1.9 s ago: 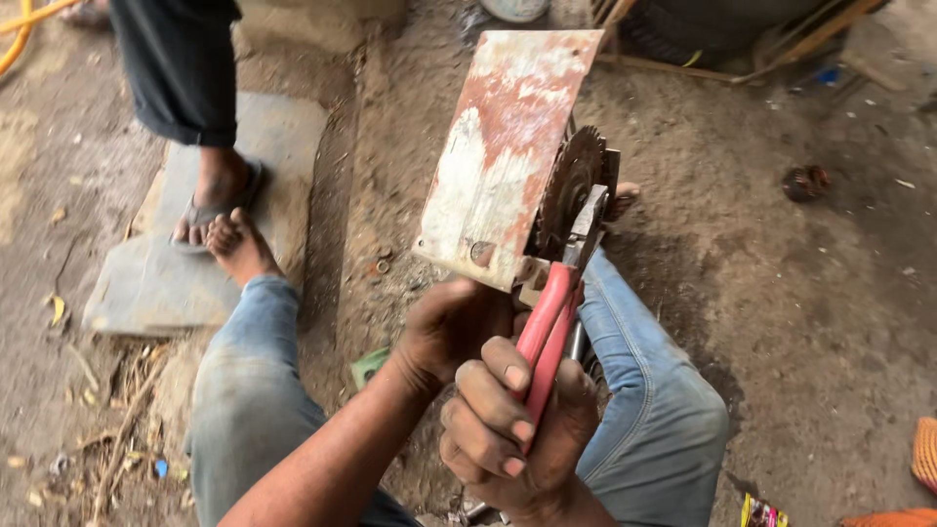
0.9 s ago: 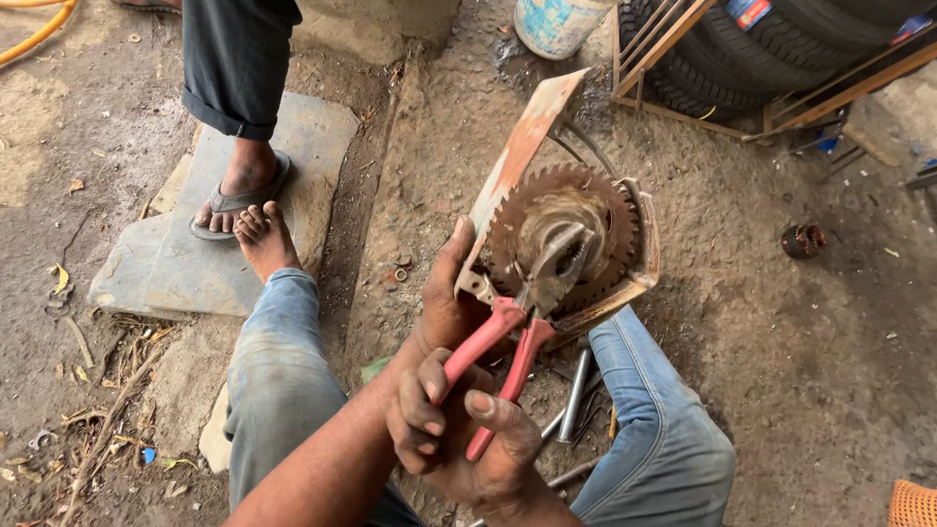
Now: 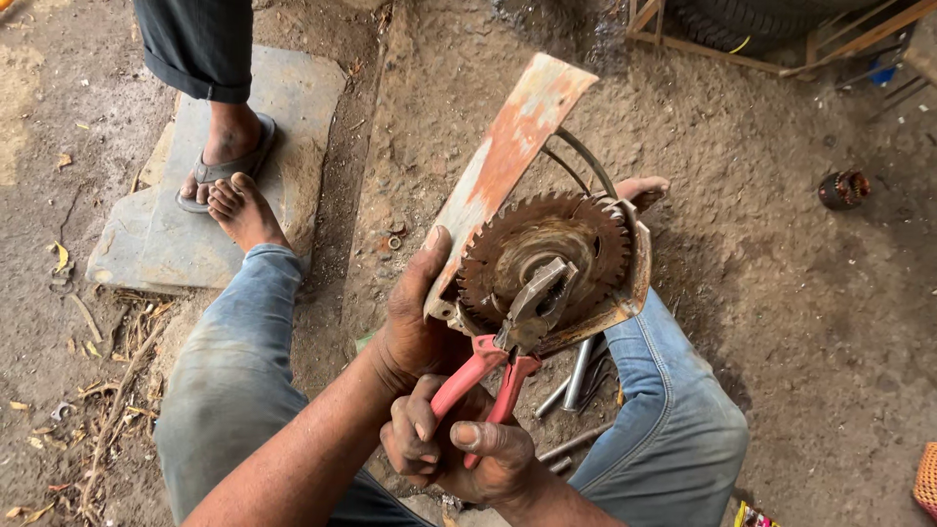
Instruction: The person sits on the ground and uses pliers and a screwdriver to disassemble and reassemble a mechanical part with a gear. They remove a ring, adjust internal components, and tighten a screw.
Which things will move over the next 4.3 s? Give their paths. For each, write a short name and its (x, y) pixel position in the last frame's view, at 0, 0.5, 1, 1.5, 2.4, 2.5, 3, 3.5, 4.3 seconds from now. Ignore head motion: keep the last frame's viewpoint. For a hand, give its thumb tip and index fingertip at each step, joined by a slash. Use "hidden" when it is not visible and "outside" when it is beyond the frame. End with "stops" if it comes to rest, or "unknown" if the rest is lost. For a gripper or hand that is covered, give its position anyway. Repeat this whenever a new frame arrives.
rusty circular saw assembly with toothed blade: (536, 242) (528, 261) (528, 293) (529, 310) (567, 304) (578, 301) (569, 256) (552, 239) (532, 284)
red-handled pliers: (505, 354) (510, 369) (554, 392) (567, 402) (549, 409) (567, 411) (563, 346) (533, 338) (567, 387)
left hand: (438, 234)/(505, 237) (449, 238)/(516, 251) (475, 243)/(534, 302) (491, 246)/(539, 279) (497, 250)/(557, 274) (508, 263)/(562, 285) (496, 246)/(561, 252) (470, 244)/(526, 236) (479, 234)/(527, 250)
right hand: (470, 427)/(433, 430) (486, 441)/(452, 442) (572, 451)/(542, 465) (589, 446)/(554, 469) (540, 484)/(489, 485) (551, 477)/(504, 480) (551, 419)/(493, 429) (505, 423)/(432, 396) (586, 446)/(546, 422)

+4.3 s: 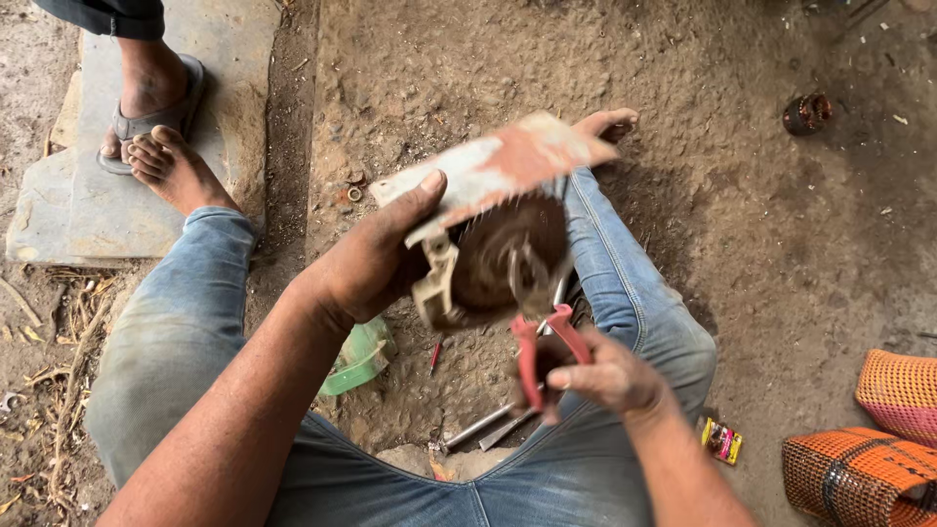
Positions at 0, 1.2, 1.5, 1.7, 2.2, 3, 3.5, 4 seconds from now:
rusty circular saw assembly with toothed blade: (495, 227) (478, 186) (487, 207) (506, 237) (508, 246) (514, 225) (476, 239) (458, 217)
red-handled pliers: (540, 329) (470, 347) stops
left hand: (432, 176)/(489, 190) (403, 153)/(463, 150) (408, 154)/(475, 178) (424, 166)/(485, 202) (431, 187)/(488, 222) (485, 177)/(508, 260) (414, 182)/(465, 210) (403, 173)/(441, 185)
right hand: (561, 385)/(522, 366) (543, 186)/(553, 186) (553, 188)/(557, 190) (550, 199)/(557, 196) (556, 224)/(567, 206) (514, 180)/(512, 162) (529, 227)/(534, 215) (529, 237)/(530, 203)

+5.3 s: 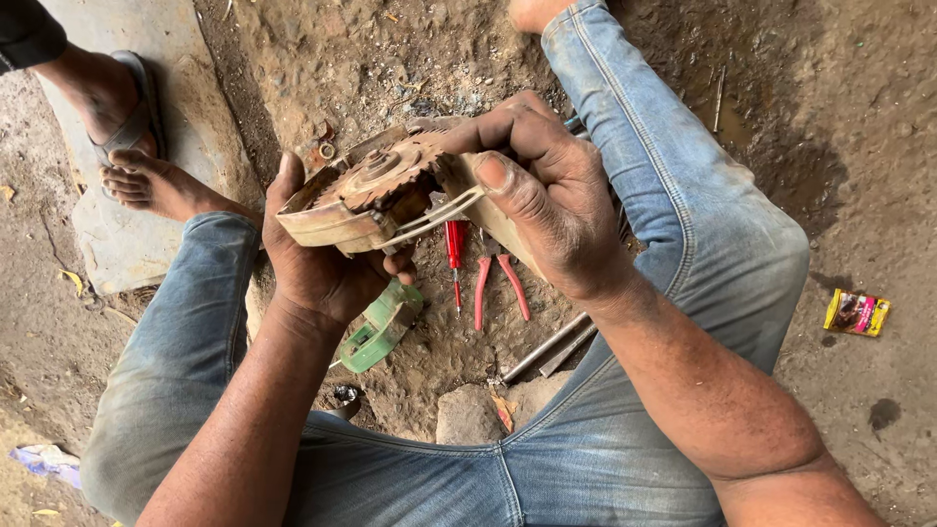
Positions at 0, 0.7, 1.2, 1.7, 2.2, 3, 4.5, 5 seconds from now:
rusty circular saw assembly with toothed blade: (388, 187) (374, 166) (378, 182) (396, 183) (424, 211) (305, 159) hidden hidden
left hand: (277, 151)/(398, 151) (292, 164)/(357, 152) (350, 183)/(376, 165) (326, 177)/(373, 152) (375, 203)/(415, 195) (153, 165)/(197, 164) unknown
right hand: (485, 174)/(456, 163) (438, 178)/(456, 123) (419, 248)/(398, 158) (443, 199)/(420, 143) (445, 195)/(447, 177) (523, 208)/(529, 201) (718, 370)/(719, 368) (753, 424)/(755, 416)

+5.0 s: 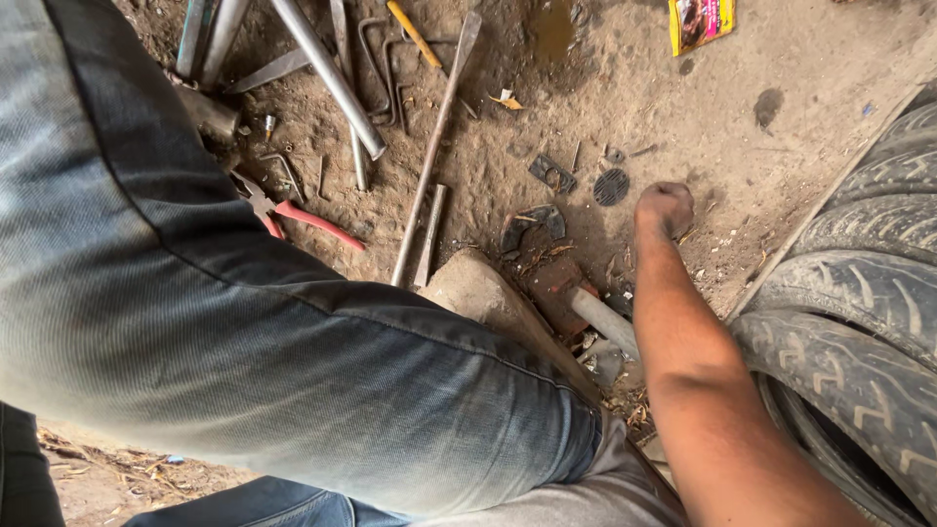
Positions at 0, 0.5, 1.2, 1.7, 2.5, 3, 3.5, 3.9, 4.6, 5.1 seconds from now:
right hand: (656, 186)/(656, 177) (562, 141)/(580, 148) (462, 3)/outside outside outside outside outside outside outside outside

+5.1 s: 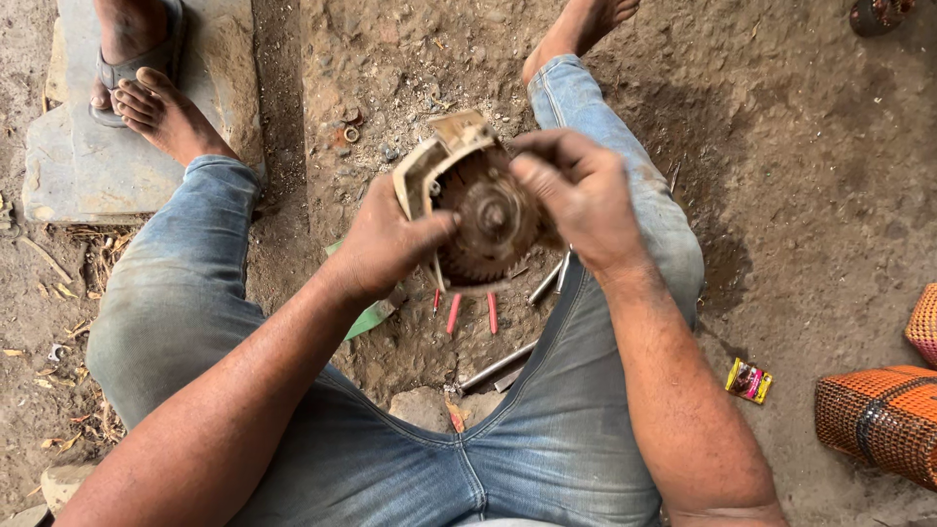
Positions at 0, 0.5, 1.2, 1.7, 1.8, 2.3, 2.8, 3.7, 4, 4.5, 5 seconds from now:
rusty circular saw assembly with toothed blade: (476, 208) (361, 105) (348, 98) (341, 47) (340, 48) (358, 50) (378, 75) (405, 89) (401, 93) (391, 89) (412, 99)
red-handled pliers: (471, 312) (471, 312) (479, 299) (518, 209) (545, 167) (545, 154) (470, 98) (455, 180) (487, 135) (458, 172) (501, 134)
left hand: (463, 218)/(464, 177) (323, 111)/(332, 81) (304, 90)/(307, 66) (315, 80)/(325, 39) (313, 83)/(322, 37) (328, 86)/(328, 38) (354, 104)/(364, 57) (401, 124)/(379, 55) (383, 122)/(378, 77) (394, 116)/(374, 54) (393, 119)/(378, 57)
right hand: (524, 162)/(521, 148) (504, 266)/(521, 260) (473, 282)/(490, 276) (526, 179)/(533, 158) (542, 194)/(551, 157) (535, 213)/(535, 185) (551, 143)/(518, 94) (459, 280)/(482, 236) (552, 194)/(541, 150) (476, 259)/(490, 207) (564, 181)/(554, 155)

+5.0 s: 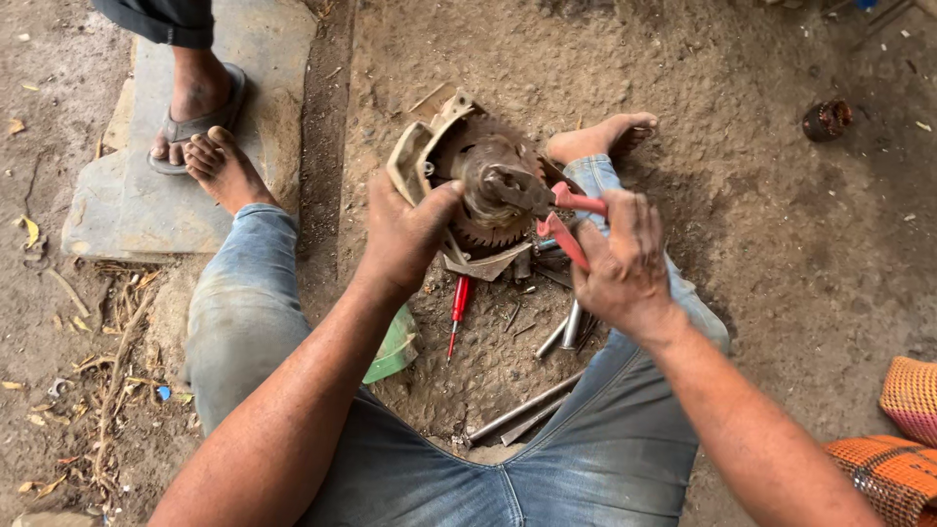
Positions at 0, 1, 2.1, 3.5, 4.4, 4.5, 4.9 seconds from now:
rusty circular saw assembly with toothed blade: (471, 176) (465, 163) (478, 187) (490, 234) (450, 240) (448, 241) (459, 233)
red-handled pliers: (550, 208) (547, 219) (520, 265) (535, 258) (517, 232) (510, 235) (510, 255)
left hand: (458, 191)/(445, 142) (471, 180)/(447, 128) (492, 199)/(471, 180) (483, 217)/(461, 200) (428, 223)/(410, 235) (426, 226)/(409, 244) (442, 227)/(422, 252)
right hand: (583, 247)/(577, 226) (554, 266)/(580, 228) (508, 316)/(525, 296) (564, 286)/(579, 261) (520, 268)/(534, 257) (511, 270)/(527, 263) (520, 291)/(532, 259)

